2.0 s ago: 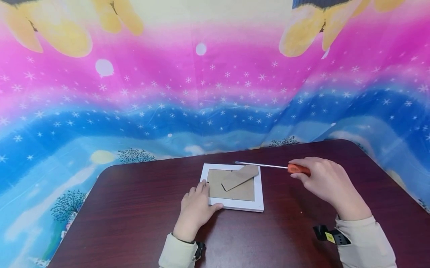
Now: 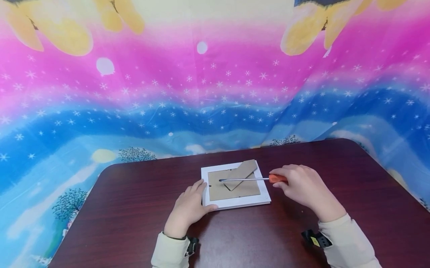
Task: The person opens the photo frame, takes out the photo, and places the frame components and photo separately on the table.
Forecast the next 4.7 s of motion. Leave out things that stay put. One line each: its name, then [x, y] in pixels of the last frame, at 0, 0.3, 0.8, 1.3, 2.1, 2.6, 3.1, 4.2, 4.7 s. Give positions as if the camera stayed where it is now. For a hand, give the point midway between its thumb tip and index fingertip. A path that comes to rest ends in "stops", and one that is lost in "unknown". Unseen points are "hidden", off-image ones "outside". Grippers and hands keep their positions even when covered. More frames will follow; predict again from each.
orange-handled screwdriver: [270, 179] [267, 181] [263, 183] [260, 184] [259, 184] [258, 181] [255, 177] [244, 169] [252, 170]
right hand: [276, 180] [273, 183] [269, 185] [266, 186] [266, 186] [265, 182] [263, 177] [255, 170] [259, 171]

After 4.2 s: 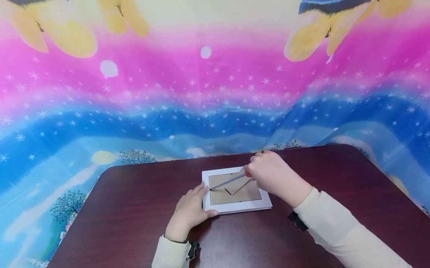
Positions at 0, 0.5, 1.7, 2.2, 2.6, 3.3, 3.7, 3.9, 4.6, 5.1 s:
orange-handled screwdriver: [246, 174] [253, 174] [221, 172] [210, 165] [201, 159] [228, 167] [244, 172] [248, 177] [257, 184] [265, 184]
left hand: [215, 200] [215, 200] [215, 200] [209, 199] [212, 199] [209, 199] [208, 197] stops
right hand: [257, 174] [261, 176] [232, 169] [212, 171] [203, 171] [239, 167] [253, 174] [255, 177] [262, 185] [269, 185]

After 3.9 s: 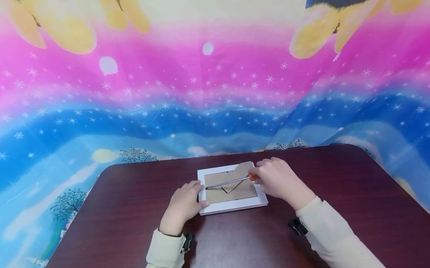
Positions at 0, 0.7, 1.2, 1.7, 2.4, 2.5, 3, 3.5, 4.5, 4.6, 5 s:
orange-handled screwdriver: [250, 177] [259, 185] [267, 184] [278, 179] stops
left hand: [208, 196] [212, 195] [212, 196] [212, 197] [215, 201] [214, 202] [208, 192] [206, 191] [209, 198] [210, 199] [212, 204]
right hand: [258, 178] [264, 185] [272, 186] [281, 181] stops

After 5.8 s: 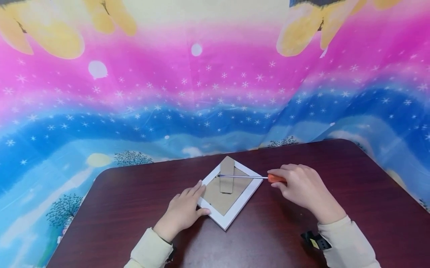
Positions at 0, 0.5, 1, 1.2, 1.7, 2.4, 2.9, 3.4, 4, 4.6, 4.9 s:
white photo frame: [228, 191] [228, 191] [228, 189] [227, 189] [228, 190] [228, 189] [228, 189] [229, 190] [233, 190] [238, 190] [239, 190]
left hand: [210, 199] [210, 200] [211, 201] [213, 202] [218, 205] [218, 203] [218, 202] [218, 203] [225, 210] [234, 212] [234, 213]

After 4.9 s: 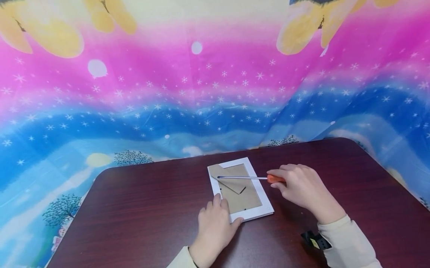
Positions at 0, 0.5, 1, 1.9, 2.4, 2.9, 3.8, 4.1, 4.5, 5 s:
orange-handled screwdriver: [268, 178] [269, 178] [270, 178] [268, 183] [266, 184] [266, 182] [264, 180] [260, 175] [252, 170] [238, 169]
left hand: [235, 212] [231, 213] [226, 206] [224, 201] stops
right hand: [272, 180] [273, 180] [274, 180] [274, 184] [273, 185] [271, 183] [271, 180] [269, 174] [264, 170] [253, 169]

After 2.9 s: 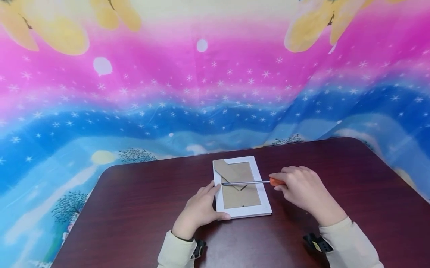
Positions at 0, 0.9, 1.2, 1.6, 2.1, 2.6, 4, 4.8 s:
orange-handled screwdriver: [271, 182] [269, 180] [265, 175] [257, 169] [243, 168] [259, 168] [261, 169] [235, 165]
right hand: [276, 183] [276, 179] [274, 173] [269, 169] [259, 169] [269, 167] [272, 169] [247, 161]

